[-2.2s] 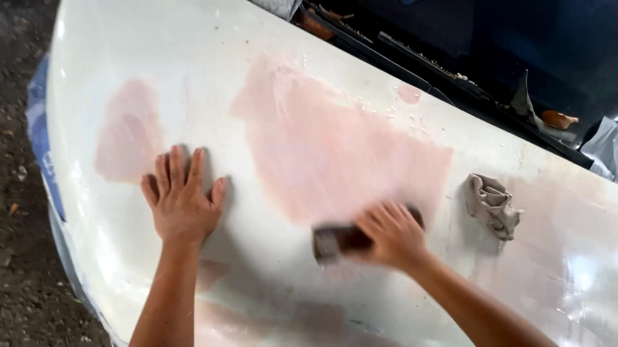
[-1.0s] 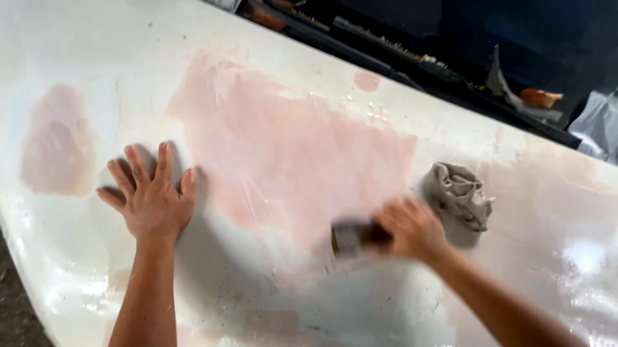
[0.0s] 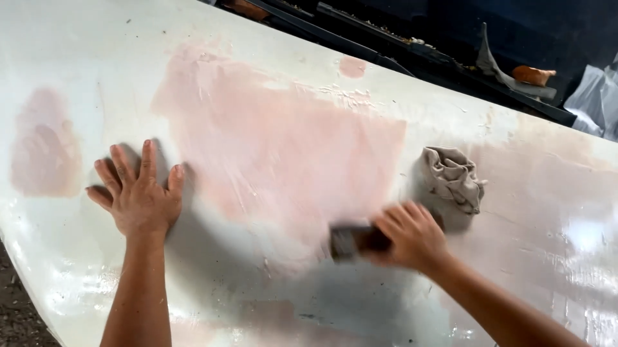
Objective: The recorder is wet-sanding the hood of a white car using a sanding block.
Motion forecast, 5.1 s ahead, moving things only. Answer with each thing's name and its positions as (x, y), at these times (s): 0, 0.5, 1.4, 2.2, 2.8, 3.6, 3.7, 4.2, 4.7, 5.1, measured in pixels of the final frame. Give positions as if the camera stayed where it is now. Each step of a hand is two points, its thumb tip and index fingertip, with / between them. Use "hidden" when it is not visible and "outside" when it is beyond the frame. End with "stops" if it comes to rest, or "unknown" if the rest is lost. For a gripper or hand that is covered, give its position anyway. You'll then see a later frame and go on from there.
dark sanding block: (385, 237) (357, 215) (337, 100) (379, 245) (363, 236) (265, 111) (287, 171) (278, 130) (284, 103) (331, 167)
left hand: (179, 169)/(148, 143) (173, 163)/(141, 137) (173, 172)/(141, 143) (173, 167)/(141, 140) (171, 161)/(137, 134) (165, 162)/(133, 132) (159, 170)/(134, 136) (160, 173)/(131, 138) stops
right hand: (354, 236)/(367, 201) (334, 225)/(351, 193) (314, 125)/(340, 101) (357, 257)/(372, 227) (335, 243)/(350, 206) (244, 142)/(263, 107) (266, 194)/(281, 158) (255, 153)/(275, 122) (264, 128)/(282, 98) (310, 178)/(330, 153)

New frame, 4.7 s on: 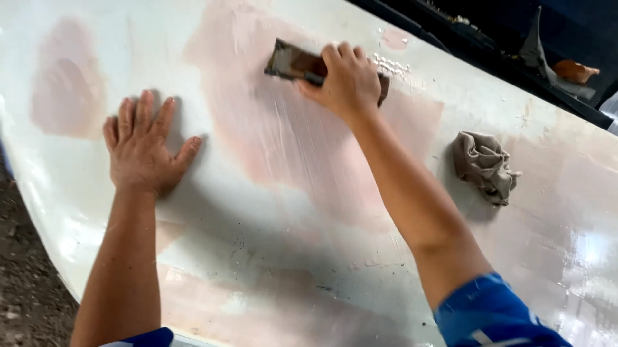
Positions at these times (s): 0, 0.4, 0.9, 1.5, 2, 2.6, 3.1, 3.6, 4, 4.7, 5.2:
dark sanding block: (327, 73) (367, 148) (388, 182) (391, 102) (371, 144) (319, 121) (324, 153) (325, 184) (295, 139) (290, 177) (296, 188)
left hand: (196, 138)/(169, 99) (196, 139)/(165, 101) (196, 139)/(164, 102) (201, 141)/(171, 105) (203, 139)/(175, 104) (199, 133)/(170, 98) (197, 129)/(170, 95) (189, 130)/(162, 99) (187, 130)/(167, 104) (187, 126)/(158, 103) (187, 122)/(159, 102)
right hand: (303, 99)/(326, 69) (345, 156)/(369, 131) (363, 186)/(385, 159) (365, 121)/(392, 100) (344, 155)/(368, 123) (293, 141)/(313, 106) (289, 164)/(310, 133) (281, 189)/(303, 158) (250, 146)/(269, 119) (240, 177)/(260, 147) (245, 188)/(270, 153)

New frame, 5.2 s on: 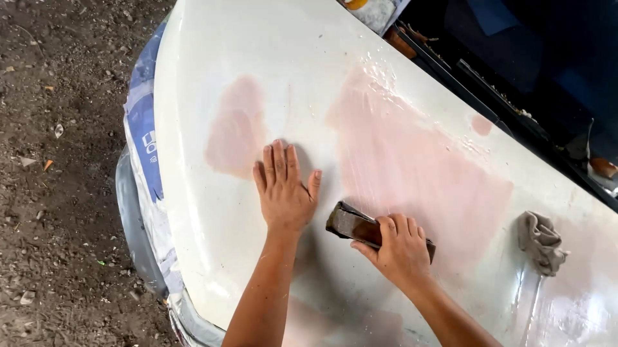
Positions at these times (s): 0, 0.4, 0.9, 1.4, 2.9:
dark sanding block: (380, 234) (367, 144) (391, 101) (429, 234) (429, 234)
crumpled gray rag: (541, 243) (541, 243) (541, 243) (541, 243) (465, 152)
left hand: (317, 171)/(287, 147) (318, 170)/(292, 147) (328, 175)/(294, 148) (327, 195)/(300, 165) (347, 214)/(321, 179)
right hand: (352, 235)/(379, 207) (350, 160)/(375, 133) (366, 111)/(393, 97) (459, 238)/(496, 216) (461, 153)/(468, 155)

